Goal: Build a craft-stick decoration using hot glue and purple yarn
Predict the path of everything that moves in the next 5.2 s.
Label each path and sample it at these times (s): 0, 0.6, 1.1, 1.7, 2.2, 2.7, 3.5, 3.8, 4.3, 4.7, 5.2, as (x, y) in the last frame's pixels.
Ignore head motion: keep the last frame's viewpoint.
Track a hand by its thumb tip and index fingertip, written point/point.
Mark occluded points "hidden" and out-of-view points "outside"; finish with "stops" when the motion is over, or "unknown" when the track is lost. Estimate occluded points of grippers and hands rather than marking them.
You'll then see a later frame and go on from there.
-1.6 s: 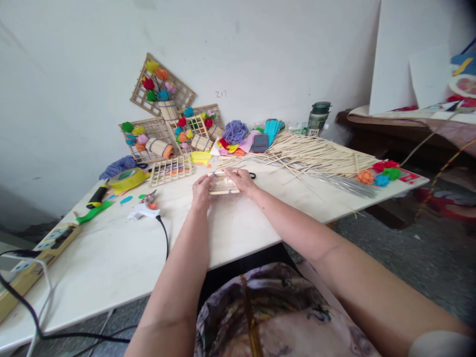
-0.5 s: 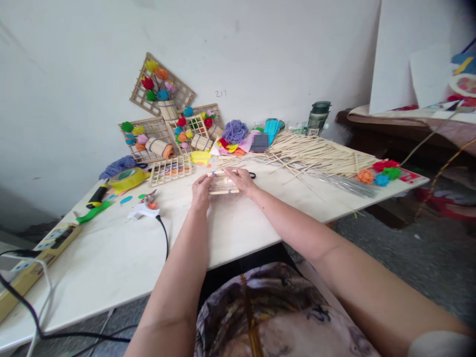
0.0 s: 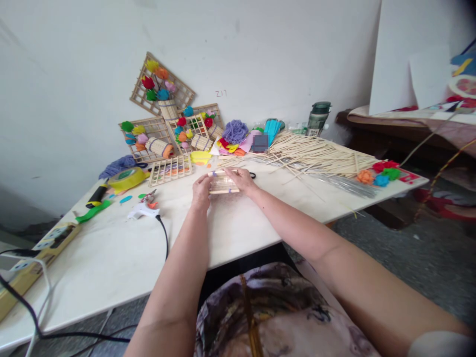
small wooden-stick basket with purple yarn: (222, 182) (223, 183) (222, 182) (224, 180) (220, 178) (217, 173) (209, 176) (209, 177) stops
left hand: (215, 177)/(214, 176) (217, 178)/(217, 176) (210, 173)/(213, 171) (212, 169)/(215, 179) (223, 174)/(219, 178) (218, 175)/(215, 176) (201, 170)/(201, 177) stops
right hand: (225, 170)/(222, 171) (224, 170)/(222, 171) (225, 169)/(222, 170) (221, 175)/(220, 166) (217, 180)/(214, 172) (216, 183)/(217, 162) (227, 168)/(228, 167) (232, 166)/(227, 165) (231, 167)/(227, 164) (228, 172)/(226, 168) (228, 171)/(226, 166)

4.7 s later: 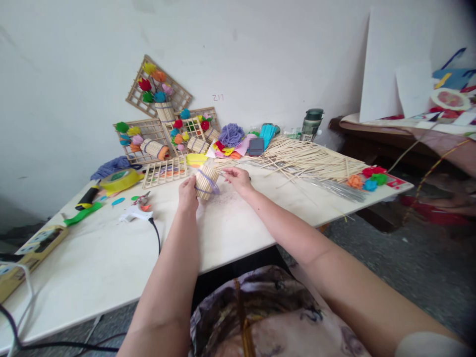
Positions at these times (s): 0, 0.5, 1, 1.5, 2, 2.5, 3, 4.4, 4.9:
small wooden-stick basket with purple yarn: (206, 180) (206, 182) (202, 184) (200, 189) (206, 193) stops
left hand: (196, 174)/(197, 181) (196, 174)/(197, 182) (195, 177)/(194, 180) (192, 179)/(192, 183) (191, 182)/(191, 186) (216, 178)/(216, 180) (214, 177)/(215, 181) stops

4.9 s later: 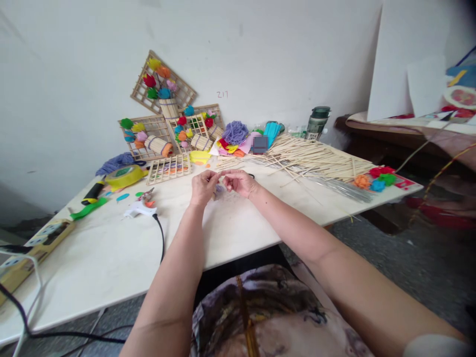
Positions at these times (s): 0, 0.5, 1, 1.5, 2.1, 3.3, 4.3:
left hand: (219, 174)/(219, 181) (205, 166)/(208, 175) (221, 172)/(221, 175) (220, 172)/(221, 177) (219, 170)/(219, 175) (223, 176)/(222, 179) (217, 168)/(218, 182)
right hand: (226, 176)/(220, 175) (231, 169)/(231, 173) (230, 168)/(222, 170) (229, 171)/(219, 171) (228, 171)/(231, 178) (221, 173)/(220, 172) (217, 175)/(216, 177)

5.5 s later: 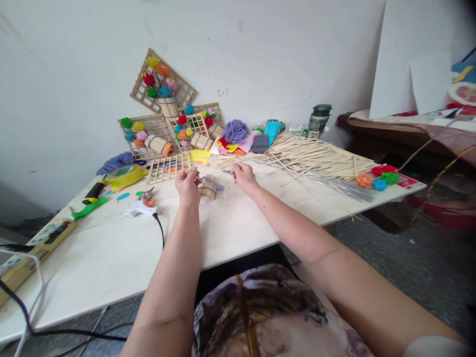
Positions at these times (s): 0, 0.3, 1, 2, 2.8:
left hand: (197, 169)/(192, 176) (207, 172)/(203, 174) (214, 174)/(214, 176) (209, 173)/(216, 173) (209, 172)/(207, 177)
right hand: (229, 162)/(233, 174) (220, 169)/(224, 176) (218, 172)/(221, 176) (219, 178)/(219, 179) (217, 171)/(222, 174)

